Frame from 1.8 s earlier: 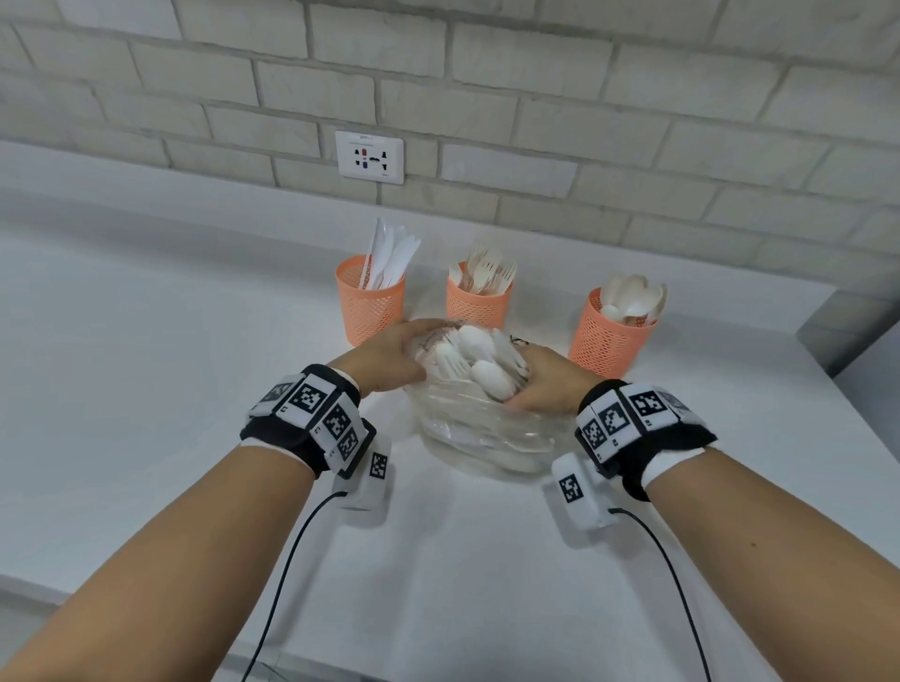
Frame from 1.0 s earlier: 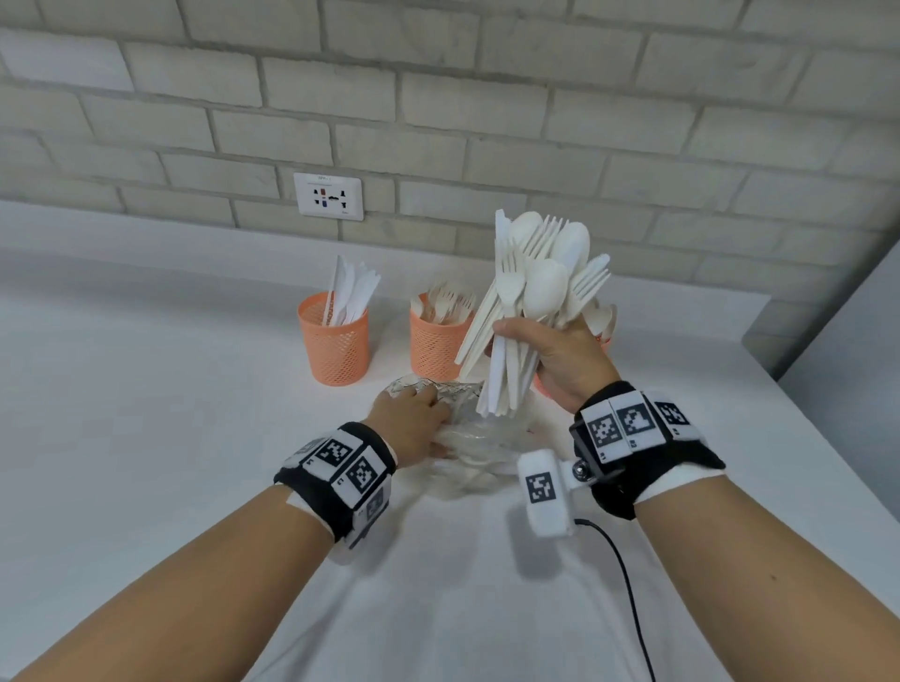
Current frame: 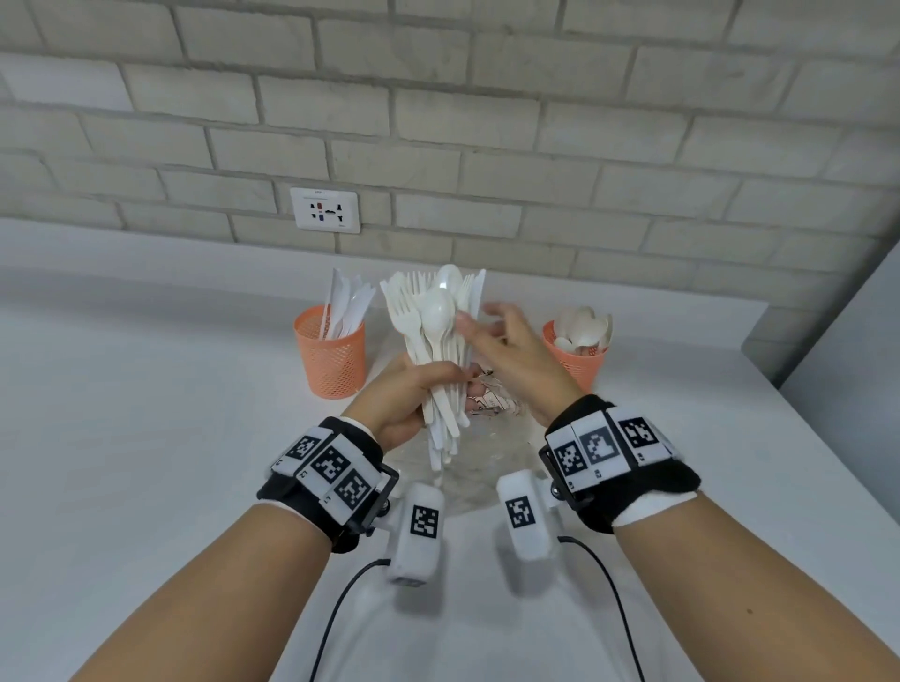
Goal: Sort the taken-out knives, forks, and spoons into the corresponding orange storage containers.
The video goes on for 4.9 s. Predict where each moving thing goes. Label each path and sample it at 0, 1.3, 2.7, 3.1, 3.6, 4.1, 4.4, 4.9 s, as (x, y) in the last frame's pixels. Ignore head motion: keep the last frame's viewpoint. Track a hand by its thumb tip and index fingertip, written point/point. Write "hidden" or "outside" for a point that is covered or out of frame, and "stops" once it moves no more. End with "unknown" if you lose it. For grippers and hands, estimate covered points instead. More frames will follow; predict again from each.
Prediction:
bunch of white plastic cutlery: (439, 352) (258, 317) (244, 315) (237, 332) (263, 320) (275, 320) (273, 314) (293, 304)
white plastic knife: hidden hidden (318, 308) (365, 261) hidden hidden hidden hidden
pair of white plastic knives: hidden hidden hidden hidden hidden hidden (315, 313) (313, 287)
left hand: (470, 378)/(479, 360) (297, 323)/(300, 317) (276, 300)/(273, 302) (272, 326)/(269, 326) (297, 323)/(304, 317) (300, 344)/(321, 308) (310, 329)/(318, 312) (319, 336)/(302, 293)
right hand: (458, 311)/(461, 310) (353, 262)/(344, 264) (327, 302)/(326, 302) (378, 233)/(369, 239) (338, 285)/(343, 266) (285, 317)/(291, 302) (311, 291)/(308, 304) (273, 296)/(297, 298)

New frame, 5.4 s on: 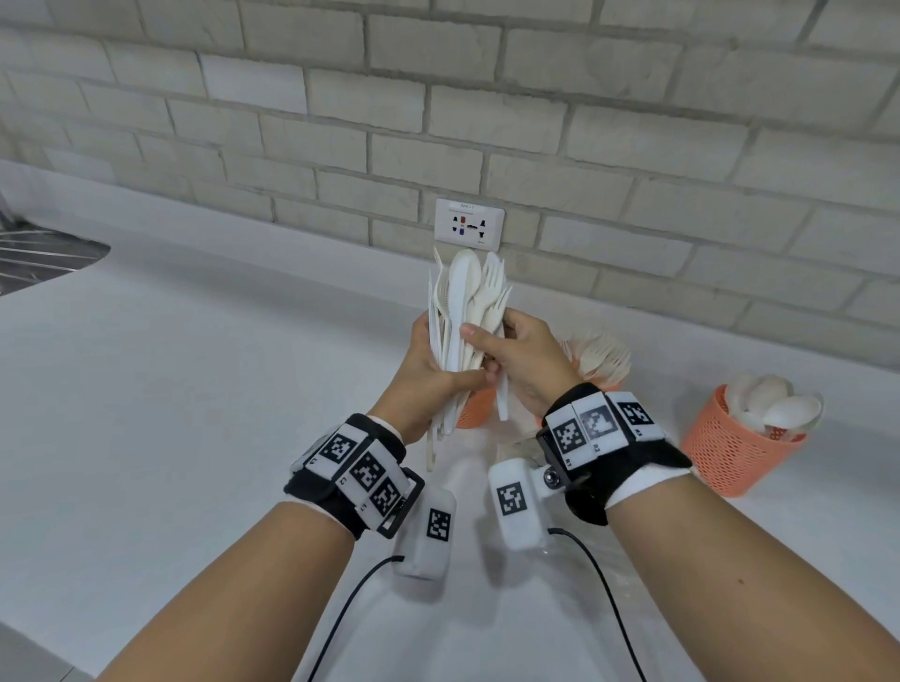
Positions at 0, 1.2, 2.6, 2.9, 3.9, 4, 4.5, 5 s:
bunch of white plastic cutlery: (461, 330) (436, 329) (403, 315) (408, 320) (417, 322) (411, 314) (415, 327) (399, 330)
pair of white plastic knives: (499, 345) (474, 318) (467, 332) (504, 279) hidden hidden hidden hidden
left hand: (496, 377)/(457, 311) (456, 325)/(454, 307) (436, 337)/(410, 299) (439, 342)/(432, 318) (436, 351)/(453, 335) (444, 350)/(454, 353) (452, 302)/(452, 318) (431, 326)/(423, 328)
right hand: (460, 328)/(466, 321) (454, 315)/(445, 330) (446, 323)/(435, 323) (498, 269)/(484, 270) (408, 390)/(413, 336) (419, 380)/(416, 352) (422, 398)/(410, 375) (413, 377)/(419, 360)

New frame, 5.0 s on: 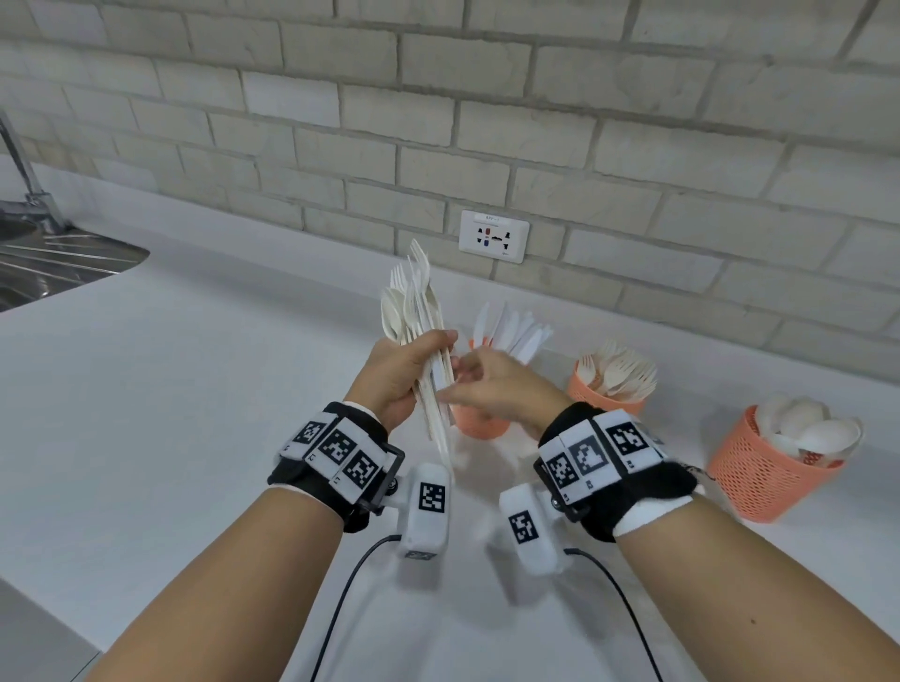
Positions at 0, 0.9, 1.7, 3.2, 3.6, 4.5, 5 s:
bunch of white plastic cutlery: (425, 340) (440, 352) (434, 357) (535, 386) (575, 424) (578, 405) (568, 399)
bunch of white plastic forks: hidden hidden hidden (599, 348) (633, 385) (640, 380) (629, 378)
left hand: (456, 337)/(449, 338) (480, 348)/(485, 338) (465, 365)/(471, 346) (570, 405)/(587, 394) (619, 403)/(638, 419) (609, 364)/(626, 386) (584, 356)/(608, 377)
right hand: (437, 387)/(443, 370) (480, 327)/(484, 337) (498, 356)/(492, 360) (583, 322)/(569, 327) (604, 364)/(594, 363) (616, 364)/(605, 364) (609, 353)/(599, 370)

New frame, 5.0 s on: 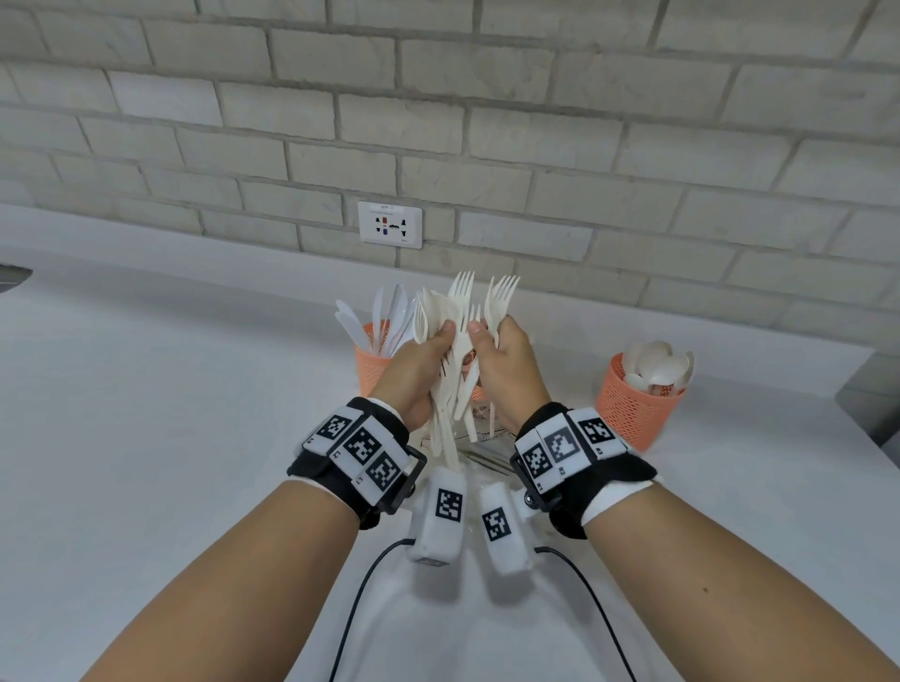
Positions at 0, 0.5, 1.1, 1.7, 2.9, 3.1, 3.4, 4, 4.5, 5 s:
bunch of white plastic cutlery: (442, 363) (407, 355) (388, 334) (411, 323) (453, 338) (458, 332) (446, 325) (449, 322) (440, 320) (446, 328)
bunch of white plastic forks: (492, 337) (493, 312) (498, 347) (525, 304) hidden hidden hidden hidden hidden hidden
bunch of white plastic forks: hidden hidden hidden hidden (497, 268) (512, 261) (498, 269) (487, 316) (514, 313) (508, 310)
left hand: (452, 322)/(475, 339) (408, 315)/(422, 331) (395, 306)/(406, 320) (424, 289)/(429, 300) (484, 326)/(495, 324) (485, 324)/(496, 331) (468, 319)/(472, 326) (474, 332)/(473, 289) (466, 320)/(470, 313) (469, 312)/(482, 320)
right hand: (470, 317)/(469, 334) (454, 305)/(460, 295) (468, 342)/(467, 336) (519, 288)/(522, 277) (503, 254)/(492, 249) (528, 236)/(520, 235) (470, 255)/(475, 265) (464, 303)/(464, 312) (500, 291)/(497, 285) (488, 297)/(479, 309)

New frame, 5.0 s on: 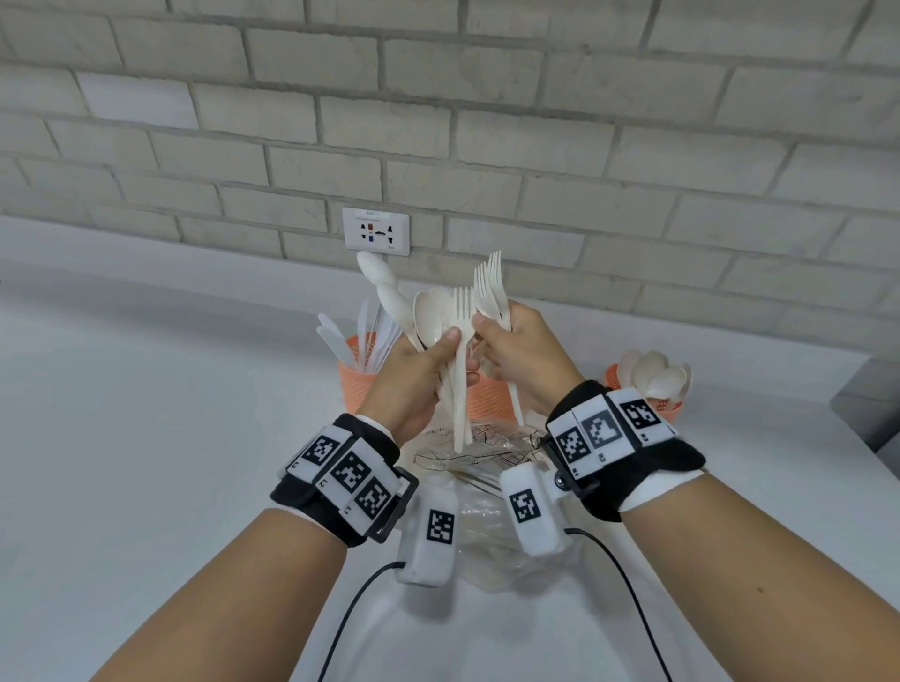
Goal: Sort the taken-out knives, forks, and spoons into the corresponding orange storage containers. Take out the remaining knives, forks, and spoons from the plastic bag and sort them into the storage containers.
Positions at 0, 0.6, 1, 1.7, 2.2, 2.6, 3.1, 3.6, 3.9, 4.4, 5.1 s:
clear plastic bag: (484, 499) (484, 499) (484, 499) (484, 499) (484, 499) (484, 499) (484, 499) (484, 499) (484, 499) (484, 499) (440, 523)
bunch of white plastic cutlery: (433, 345) (411, 339) (430, 340) (446, 346) (555, 355) (811, 289) (699, 339) (679, 376) (653, 385) hidden hidden
bunch of white plastic forks: (498, 330) (533, 302) (521, 314) (504, 351) hidden hidden hidden hidden hidden hidden hidden
left hand: (458, 328)/(471, 337) (435, 315)/(442, 323) (454, 324)/(466, 329) (472, 331)/(484, 336) (581, 391)/(591, 374) (646, 404)/(608, 348) (681, 414)/(612, 340) (686, 419)/(618, 347) (685, 424)/(612, 345) (533, 410)/(521, 430) (378, 522)/(405, 436)
right hand: (477, 311)/(468, 324) (529, 294)/(533, 273) (517, 287)/(519, 293) (511, 329)/(504, 325) (523, 347)/(517, 353) (777, 274)/(782, 268) (682, 331)/(681, 319) (694, 330)/(682, 332) (678, 344)/(675, 317) (566, 390)/(549, 388) (434, 543)/(449, 492)

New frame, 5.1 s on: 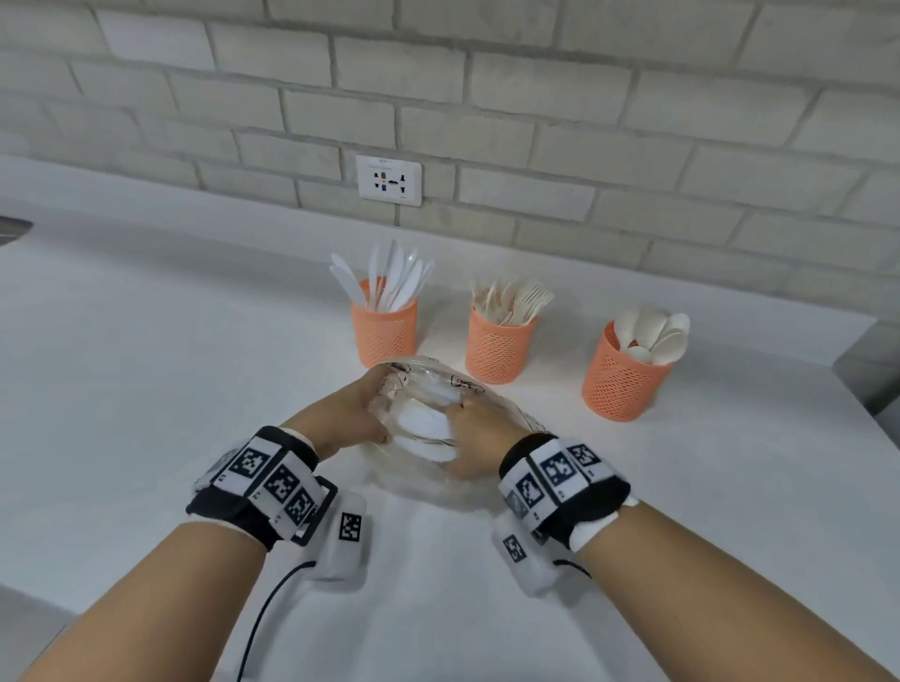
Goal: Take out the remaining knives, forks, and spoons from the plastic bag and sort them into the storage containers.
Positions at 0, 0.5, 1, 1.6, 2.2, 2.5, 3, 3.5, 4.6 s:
clear plastic bag: (436, 436) (413, 437) (410, 443) (417, 441) (419, 448) (439, 476) (430, 458) stops
bunch of white plastic cutlery: (425, 426) (406, 415) (411, 392) (420, 394) (492, 333) (538, 329) (497, 372) (459, 379) (412, 348)
left hand: (382, 442)/(409, 370) (348, 436)/(390, 376) (360, 409)/(381, 365) (368, 412)/(398, 363) (431, 403)/(407, 345) (430, 489)/(435, 433) (503, 406)/(498, 322) (485, 383)/(494, 389) (436, 336)/(444, 336)
right hand: (432, 464)/(449, 423) (420, 454)/(420, 432) (407, 433)/(398, 407) (408, 448)/(400, 415) (454, 325)/(464, 307) (514, 291)/(529, 280) (465, 343)/(463, 326) (424, 343)/(434, 358) (467, 292)/(466, 304)

